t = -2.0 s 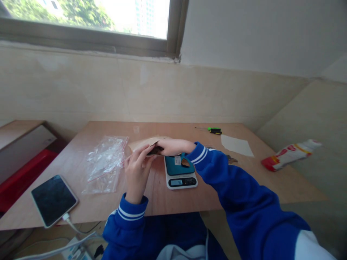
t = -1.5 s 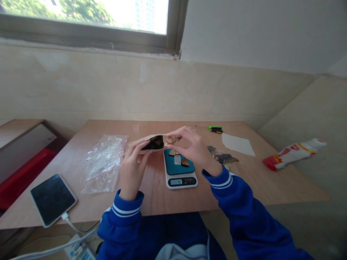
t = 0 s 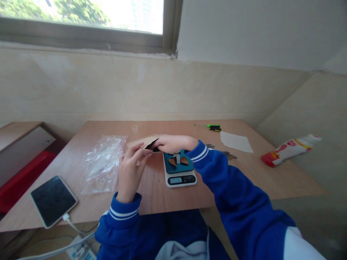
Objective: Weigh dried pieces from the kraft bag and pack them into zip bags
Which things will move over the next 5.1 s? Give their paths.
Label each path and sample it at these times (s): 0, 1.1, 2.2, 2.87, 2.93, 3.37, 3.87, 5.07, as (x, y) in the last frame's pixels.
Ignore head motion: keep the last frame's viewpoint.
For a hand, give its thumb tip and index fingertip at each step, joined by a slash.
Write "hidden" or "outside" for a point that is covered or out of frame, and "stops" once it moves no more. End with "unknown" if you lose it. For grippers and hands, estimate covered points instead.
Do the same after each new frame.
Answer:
kraft paper bag with red label: (144, 145) (148, 145) (152, 144) (150, 144) (150, 144) (150, 144) stops
left hand: (149, 154)/(151, 153) (151, 158)/(154, 155) (151, 154)/(153, 150) (153, 159)/(156, 157) (154, 159)/(157, 158) (154, 159)/(156, 157) (155, 161)/(158, 159) (153, 162)/(155, 150)

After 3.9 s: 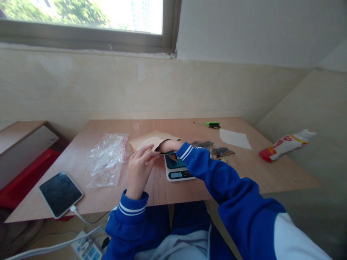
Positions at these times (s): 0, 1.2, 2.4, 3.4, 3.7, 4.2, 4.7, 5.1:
kraft paper bag with red label: (152, 142) (150, 142) (151, 136) (151, 131) stops
dark dried peel piece: hidden hidden (169, 126) (179, 159) stops
dried peel piece, pale inside and dark outside: hidden hidden hidden hidden hidden (186, 149) (178, 152) (179, 153)
left hand: (157, 156)/(159, 153) (155, 157)/(156, 145) (149, 142)/(148, 133) (146, 133)/(146, 126) (146, 134)/(146, 127) (144, 129)/(144, 124) (142, 129)/(142, 127) (142, 130)/(143, 128)
right hand: (147, 150)/(138, 149) (152, 156)/(142, 157) (167, 126)/(168, 124) (184, 164)/(175, 161) (188, 161)/(180, 157) (186, 151)/(182, 146) (181, 150)/(177, 149) (187, 160)/(186, 153)

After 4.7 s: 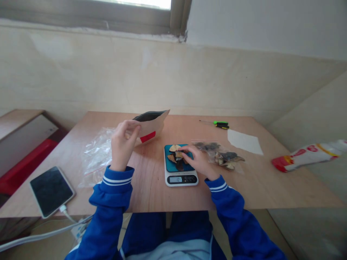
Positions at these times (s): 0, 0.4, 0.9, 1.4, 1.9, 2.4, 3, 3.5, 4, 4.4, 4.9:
dried peel piece, pale inside and dark outside: (179, 154) (180, 155) (180, 155) (180, 155) (180, 156) (180, 156) (179, 155) (179, 154) (178, 153) (171, 157) (170, 157)
left hand: (138, 128)/(139, 125) (139, 129)/(140, 126) (140, 130)/(141, 128) (140, 133)/(141, 132) (140, 134)/(142, 132) stops
right hand: (183, 153)/(179, 151) (189, 164)/(188, 156) (191, 165)/(189, 159) (188, 155)/(178, 155) (189, 158)/(179, 156) (188, 154)/(184, 153) (183, 154)/(182, 153) (180, 154)/(178, 151) (179, 154)/(179, 154) (164, 158)/(167, 158) (147, 167)/(147, 163)

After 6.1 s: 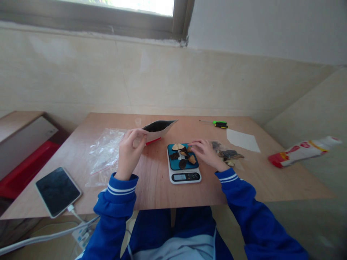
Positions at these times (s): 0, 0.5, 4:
kraft paper bag with red label: (155, 131) (155, 132) (148, 139)
left hand: (146, 136)/(148, 135) (146, 136)/(148, 135) (154, 150)/(157, 148)
right hand: (191, 148)/(188, 146) (194, 160)/(193, 160) unknown

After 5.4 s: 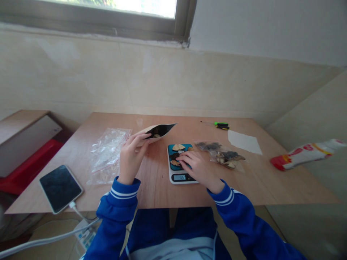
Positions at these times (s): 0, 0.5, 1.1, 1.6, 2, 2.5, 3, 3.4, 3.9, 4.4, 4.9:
kraft paper bag with red label: (153, 134) (153, 133) (155, 136) (152, 138) (151, 138) (153, 133) (150, 128) (148, 123) stops
pale three-lobed dried peel piece: hidden hidden hidden hidden hidden (194, 136) (206, 147) (193, 142) (190, 148) stops
left hand: (148, 141)/(150, 136) (148, 139)/(150, 137) (150, 145)/(153, 144) (156, 155)/(160, 153) (154, 153)/(158, 149) (149, 141)/(151, 133) unknown
right hand: (180, 162)/(176, 161) (193, 163)/(188, 163) (182, 145)/(170, 143) unknown

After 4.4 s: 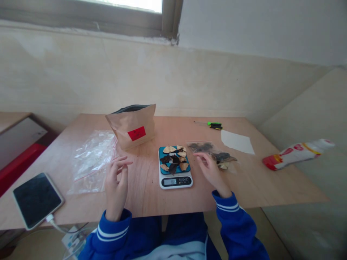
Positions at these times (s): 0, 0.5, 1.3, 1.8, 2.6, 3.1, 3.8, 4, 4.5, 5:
orange-brown dried peel piece: (184, 166) (183, 166) (192, 168) (208, 171) (200, 171) (190, 172) (189, 174) (175, 170) (165, 168) hidden
left hand: (125, 166)/(130, 164) (124, 171)/(129, 170) (122, 173)/(127, 172) (122, 174)/(126, 173) (122, 175)/(126, 174) (132, 174)/(136, 172) (166, 171)/(166, 163) (158, 169)/(160, 163) (140, 170)/(144, 167) (132, 173)/(137, 170)
right hand: (197, 156)/(193, 156) (185, 167)/(188, 157) (194, 166)/(192, 162) (209, 168)/(208, 164) (200, 169)/(200, 165) (191, 169)/(189, 165) (189, 170)/(187, 165) (175, 167)/(172, 162) (165, 169)/(160, 165) (167, 165)/(162, 165)

